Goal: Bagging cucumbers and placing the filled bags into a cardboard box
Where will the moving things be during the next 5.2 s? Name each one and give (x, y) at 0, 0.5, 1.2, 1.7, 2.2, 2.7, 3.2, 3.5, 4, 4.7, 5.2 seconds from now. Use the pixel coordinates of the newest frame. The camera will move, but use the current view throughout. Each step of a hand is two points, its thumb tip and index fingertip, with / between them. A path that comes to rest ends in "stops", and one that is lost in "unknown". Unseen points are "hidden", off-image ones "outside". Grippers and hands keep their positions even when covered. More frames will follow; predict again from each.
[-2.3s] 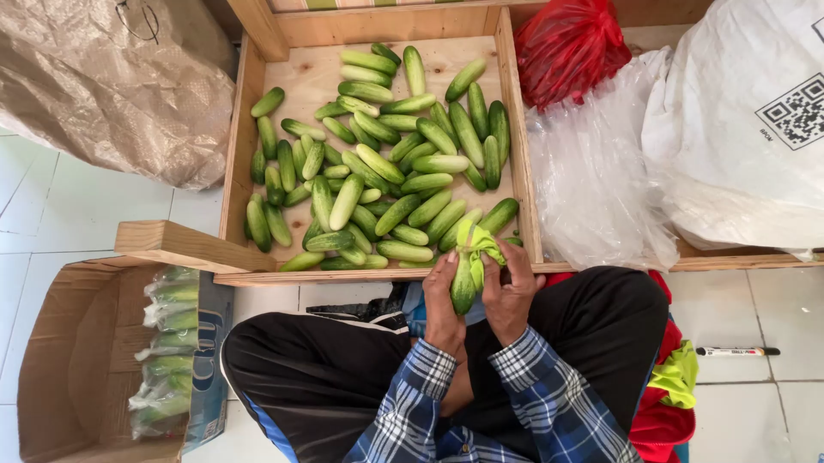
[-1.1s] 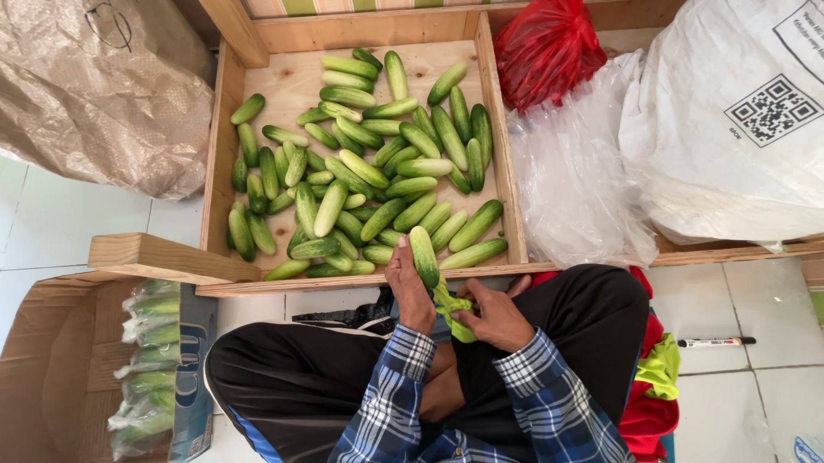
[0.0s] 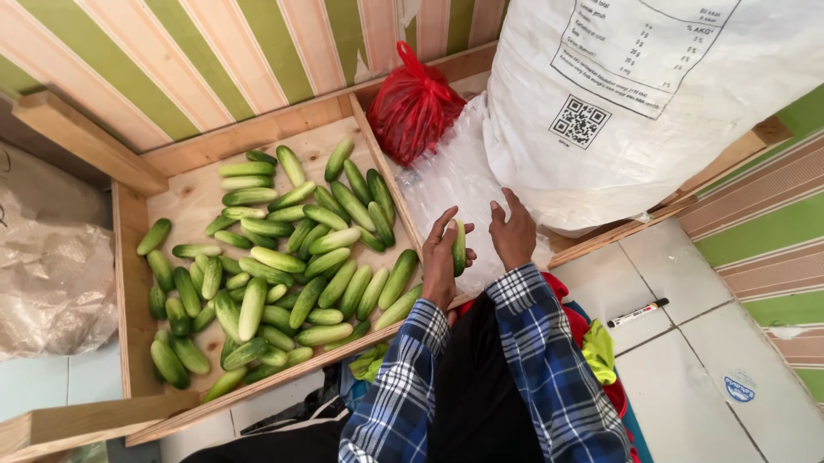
green cucumber: (458, 247) (472, 250) (412, 264) (373, 292) (337, 307) (354, 301) (378, 298) (388, 279) (400, 268) (394, 275) (392, 279)
small clear plastic bag: hidden (484, 192) (393, 213) (340, 254) (338, 278) (339, 267) (358, 266) (334, 254) (340, 279) (328, 289) (329, 292)
left hand: (453, 222)/(456, 209) (470, 220)/(476, 220) (397, 226)/(405, 230) (347, 266)/(357, 260) (308, 290)/(323, 278) (323, 287)/(332, 269) (347, 273)/(345, 265) (328, 274)/(314, 267) (352, 298)/(349, 293) (348, 311)/(347, 301) (354, 305)/(348, 298)
right hand: (496, 203)/(506, 190) (506, 200)/(505, 195) (447, 245)/(444, 237) (412, 275)/(418, 236) (413, 265)/(401, 260) (365, 314)/(362, 287) (386, 301)/(378, 290) (378, 287)/(378, 282) (386, 286)/(389, 275) (379, 294)/(389, 282) (379, 289)/(391, 280)

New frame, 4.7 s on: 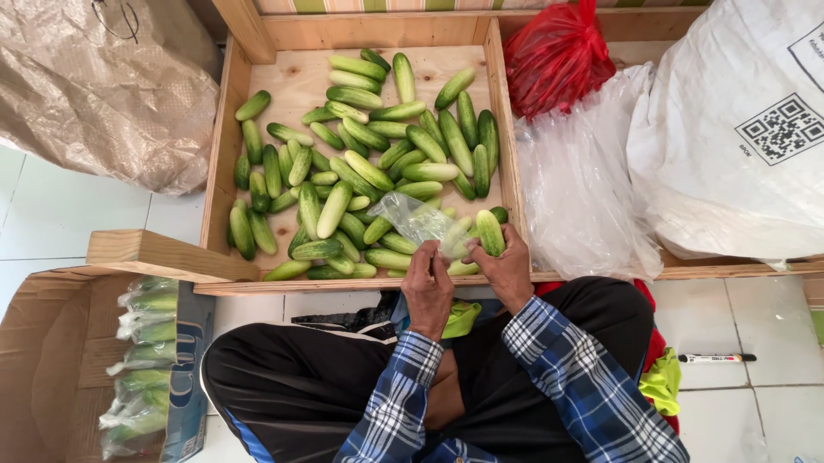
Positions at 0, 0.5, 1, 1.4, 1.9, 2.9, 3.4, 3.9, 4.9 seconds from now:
green cucumber: (491, 233) (487, 236) (471, 237) (468, 234) (455, 244) (450, 250) (459, 252) stops
small clear plastic bag: (421, 223) (420, 226) (409, 209) (420, 222) (442, 229) (453, 246) (460, 250) stops
left hand: (435, 252)/(438, 241) (442, 248)/(439, 239) (446, 226)/(446, 218) (468, 232)/(469, 229) (454, 224)/(460, 228) (438, 240)/(443, 237) (441, 240)/(453, 235) (441, 239)/(452, 234) (454, 243)/(450, 238)
right hand: (469, 246)/(482, 237) (471, 241)/(486, 237) (464, 247)/(476, 224) (471, 249)/(478, 226) (460, 255)/(460, 243) (474, 248)/(480, 241) (476, 244)/(488, 243) (482, 244)/(495, 228) (486, 239)/(491, 232)

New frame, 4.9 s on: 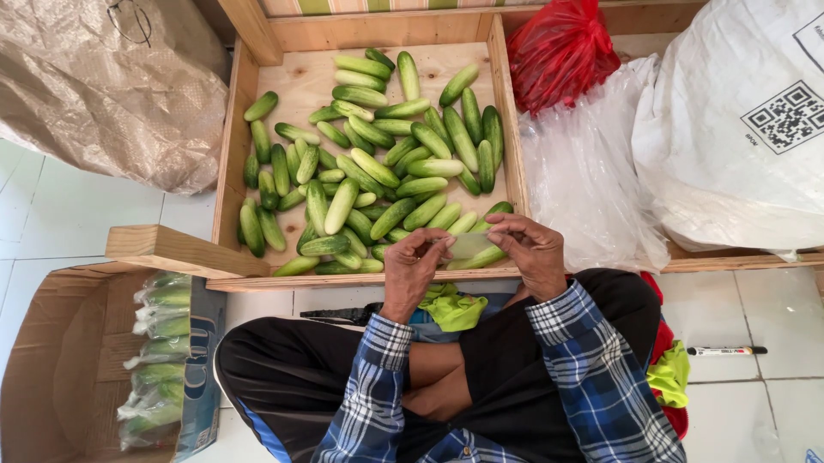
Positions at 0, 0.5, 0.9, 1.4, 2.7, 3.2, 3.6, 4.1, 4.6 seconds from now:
green cucumber: (466, 248) (466, 245) (467, 249) hidden hidden hidden (447, 284) (451, 291) (458, 289)
small clear plastic bag: (467, 246) (467, 242) (469, 245) (477, 256) (477, 255) (469, 259) (449, 280) (454, 283) (461, 279)
left hand: (454, 240)/(451, 234) (452, 237)/(450, 230) (468, 232)/(455, 230) (487, 244)/(480, 240) (472, 254)/(477, 242) (474, 258)/(465, 235) (475, 256)/(484, 247) (469, 257)/(477, 253) (465, 240)/(466, 233)
right hand: (487, 235)/(492, 228) (486, 232)/(489, 218) (485, 229)/(488, 223) (479, 256)/(490, 213) (476, 261)/(487, 250) (464, 262)/(469, 254) (465, 267)/(461, 242) (480, 257)/(481, 251) (494, 245)/(496, 220)

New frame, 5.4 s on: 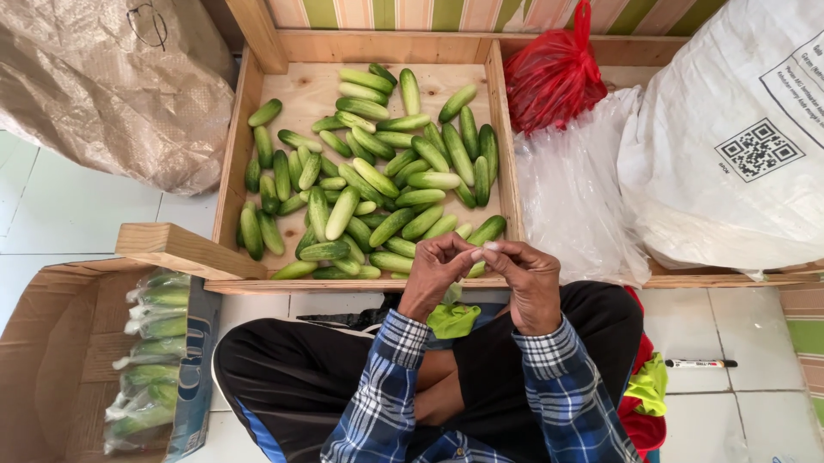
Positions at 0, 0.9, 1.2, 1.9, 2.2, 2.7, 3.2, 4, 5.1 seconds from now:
green cucumber: (452, 291) (441, 268) (448, 233) (437, 246) (437, 247) (438, 230) hidden hidden hidden
small clear plastic bag: (455, 286) (444, 263) (453, 228) (435, 254) (435, 254) (441, 236) (428, 261) (412, 263) (422, 265)
left hand: (482, 252)/(479, 251) (470, 239)/(472, 234) (427, 216)/(438, 219) (438, 269)/(441, 275) (435, 271)/(438, 272) (441, 258)/(442, 264) (416, 266)/(420, 265) (416, 267)/(408, 260) (415, 264)/(413, 260)
right hand: (483, 251)/(489, 243) (464, 232)/(468, 226) (478, 199)/(479, 194) (444, 299)/(440, 298) (446, 294)/(445, 285) (452, 278)/(450, 271) (427, 260)/(426, 261) (420, 254)/(418, 257) (423, 252)/(419, 249)

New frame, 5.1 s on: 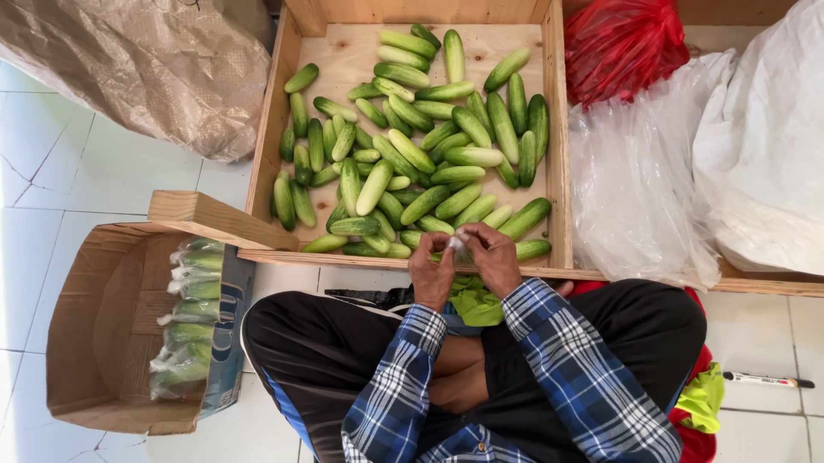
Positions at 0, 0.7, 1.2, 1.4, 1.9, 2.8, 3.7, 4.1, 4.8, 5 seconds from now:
right hand: (459, 233)/(455, 230) (459, 241)/(463, 237) (450, 255)/(449, 238) (450, 259)/(449, 241) (459, 251)/(454, 245) (460, 256)/(460, 254) (463, 245)/(460, 244) (460, 246)/(457, 238) (456, 245)/(455, 239) (457, 262)/(456, 218)

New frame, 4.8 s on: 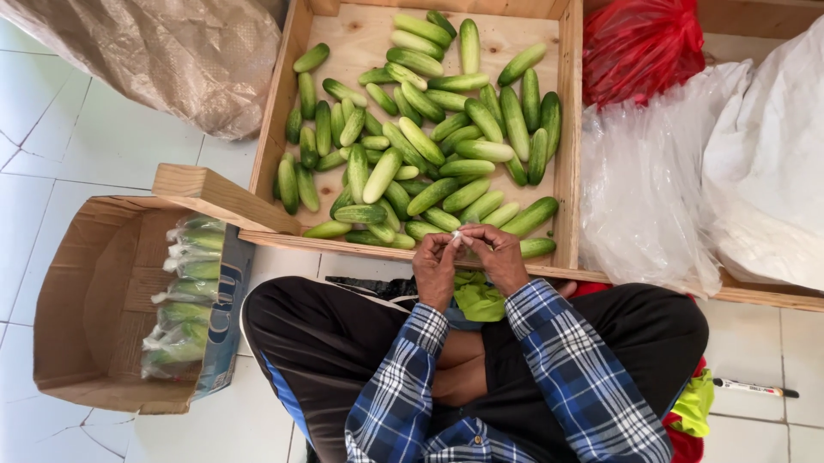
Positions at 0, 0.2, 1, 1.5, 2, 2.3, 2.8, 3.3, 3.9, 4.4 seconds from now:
green cucumber: hidden (470, 246) (362, 248) (190, 301) stops
small clear plastic bag: (460, 242) (467, 241) (359, 246) (171, 307) (180, 306) (191, 306) stops
left hand: (457, 238)/(455, 240) (453, 234)/(450, 239) (312, 253)/(314, 254) (111, 335)/(117, 338) (131, 327)/(137, 330) (153, 322)/(157, 325) (147, 327)/(132, 322) (213, 275)/(211, 271) (398, 231)/(400, 225) (428, 221)/(430, 190)
right hand: (462, 239)/(461, 233) (462, 256)/(463, 212) (366, 265)/(376, 233) (197, 323)/(197, 295) (231, 315)/(196, 302) (200, 342)/(211, 311) (186, 331)/(204, 303) (237, 286)/(225, 282) (405, 234)/(394, 228) (446, 211)/(436, 178)

